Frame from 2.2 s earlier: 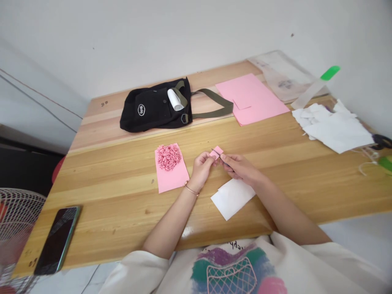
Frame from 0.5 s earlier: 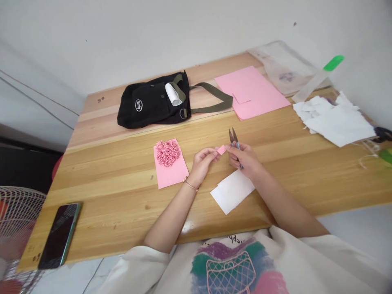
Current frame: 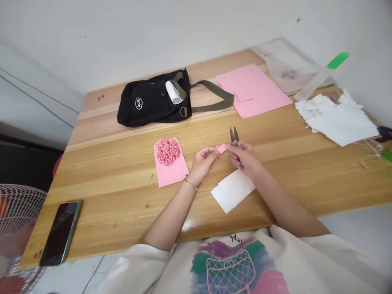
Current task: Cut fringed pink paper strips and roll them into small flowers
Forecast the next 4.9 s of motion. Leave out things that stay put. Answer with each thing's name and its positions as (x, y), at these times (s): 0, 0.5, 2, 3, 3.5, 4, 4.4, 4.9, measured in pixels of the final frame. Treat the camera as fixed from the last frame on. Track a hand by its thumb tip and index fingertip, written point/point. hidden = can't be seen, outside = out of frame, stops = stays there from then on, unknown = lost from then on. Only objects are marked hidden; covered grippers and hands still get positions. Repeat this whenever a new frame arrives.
blue-handled thread snips: (237, 144) (233, 150) (227, 156) (228, 156) (227, 156) (227, 156) (227, 156) (233, 145)
small folded pink paper strip: (222, 149) (218, 145) (221, 147) (221, 147) (221, 147) (221, 147) (221, 147) (225, 134)
left hand: (221, 152)/(220, 154) (214, 148)/(214, 151) (218, 150)/(216, 152) stops
right hand: (224, 145)/(232, 149) (230, 142)/(227, 154) (222, 147)/(224, 159) (222, 148)/(225, 158) (221, 148)/(226, 159) (222, 148)/(226, 158) (222, 148)/(226, 159) (226, 134)/(230, 145)

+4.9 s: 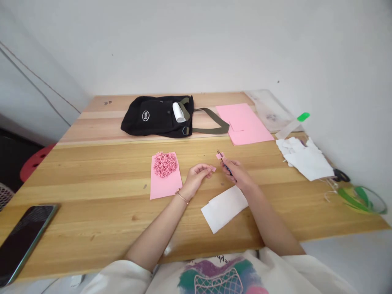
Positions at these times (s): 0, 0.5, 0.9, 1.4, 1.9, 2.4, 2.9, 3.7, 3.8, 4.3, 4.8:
blue-handled thread snips: (226, 167) (224, 153) (222, 160) (212, 176) (202, 198) (197, 204) (198, 206) (253, 174) (256, 173) (254, 175) (252, 175)
small folded pink paper strip: (219, 156) (219, 146) (216, 151) (203, 168) (198, 189) (199, 197) (195, 196) (214, 169) stops
tiny pink paper scrap: hidden hidden hidden (209, 163) (204, 180) (202, 186) (203, 184) (182, 153) stops
left hand: (213, 169)/(212, 170) (213, 169)/(212, 170) (207, 162)/(209, 165) (179, 156)/(200, 155) (161, 172)/(191, 159) (169, 180)/(190, 168) (168, 181)/(188, 169) (189, 130)/(204, 133) (191, 133)/(203, 135) (227, 188)/(219, 170) (225, 187)/(220, 172)
right hand: (221, 156)/(223, 166) (219, 146)/(223, 155) (217, 151)/(219, 161) (207, 171)/(215, 186) (197, 194)/(207, 212) (193, 201)/(207, 218) (193, 199)/(201, 217) (254, 164)/(246, 172) (257, 164)/(249, 172) (255, 168)/(245, 173) (253, 167)/(244, 173)

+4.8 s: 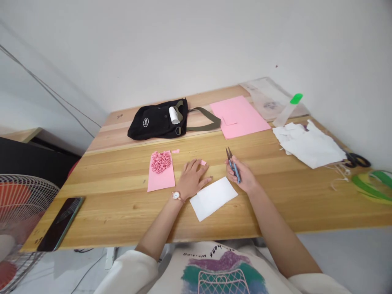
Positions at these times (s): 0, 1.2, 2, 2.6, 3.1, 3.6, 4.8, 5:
blue-handled thread snips: (233, 165) (206, 156) (208, 154) (196, 170) (199, 168) (204, 161) stops
small folded pink paper strip: (203, 163) (198, 167) (199, 169) (185, 162) (190, 163) (198, 168) (190, 166) (190, 166)
left hand: (211, 178)/(209, 166) (197, 171)/(196, 171) (197, 172)/(197, 176) (185, 164)/(188, 167) (188, 166)/(191, 168) (193, 170)/(197, 169) (190, 166)/(194, 173) (190, 166)/(193, 173)
right hand: (232, 157)/(227, 164) (197, 166)/(201, 160) (200, 160)/(203, 159) (194, 164)/(195, 174) (196, 159)/(197, 172) (197, 166)/(205, 169) (195, 167)/(201, 168) (197, 165)/(200, 167)

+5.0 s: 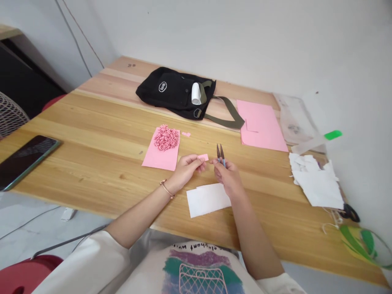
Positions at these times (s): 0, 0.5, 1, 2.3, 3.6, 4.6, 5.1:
blue-handled thread snips: (221, 158) (212, 140) (189, 131) (210, 159) (212, 162) stops
small folded pink paper strip: (203, 158) (201, 162) (205, 168) (202, 145) (203, 151) stops
tiny pink paper scrap: (186, 134) (186, 134) (184, 132) (195, 134) stops
left hand: (205, 158)/(205, 167) (202, 162)/(201, 168) (206, 168)/(207, 173) (203, 146)/(205, 151) (203, 152)/(202, 161) stops
right hand: (212, 159)/(212, 163) (203, 139)/(198, 143) (183, 132)/(184, 137) (212, 151)/(209, 160) (212, 153)/(208, 164) stops

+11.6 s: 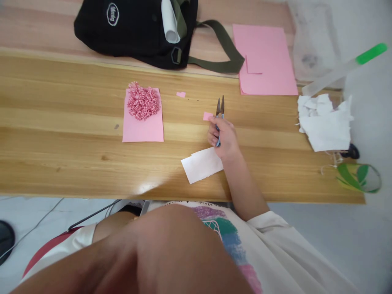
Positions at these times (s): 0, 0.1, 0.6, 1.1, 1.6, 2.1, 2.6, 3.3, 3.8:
blue-handled thread snips: (219, 119) (220, 119) (219, 119) (220, 117) (212, 118) (210, 118) (199, 125) (194, 121) (201, 128)
small folded pink paper strip: (208, 117) (208, 117) (208, 116) (208, 116) (200, 123) (195, 119) (186, 109) (189, 114) (190, 114)
right hand: (210, 118)/(214, 123) (210, 118)/(214, 122) (210, 118)/(214, 122) (211, 118)/(217, 124) (201, 122)/(206, 124) (205, 111)/(204, 122) (199, 114)/(194, 128) (193, 116)/(193, 129) (198, 115)/(196, 129)

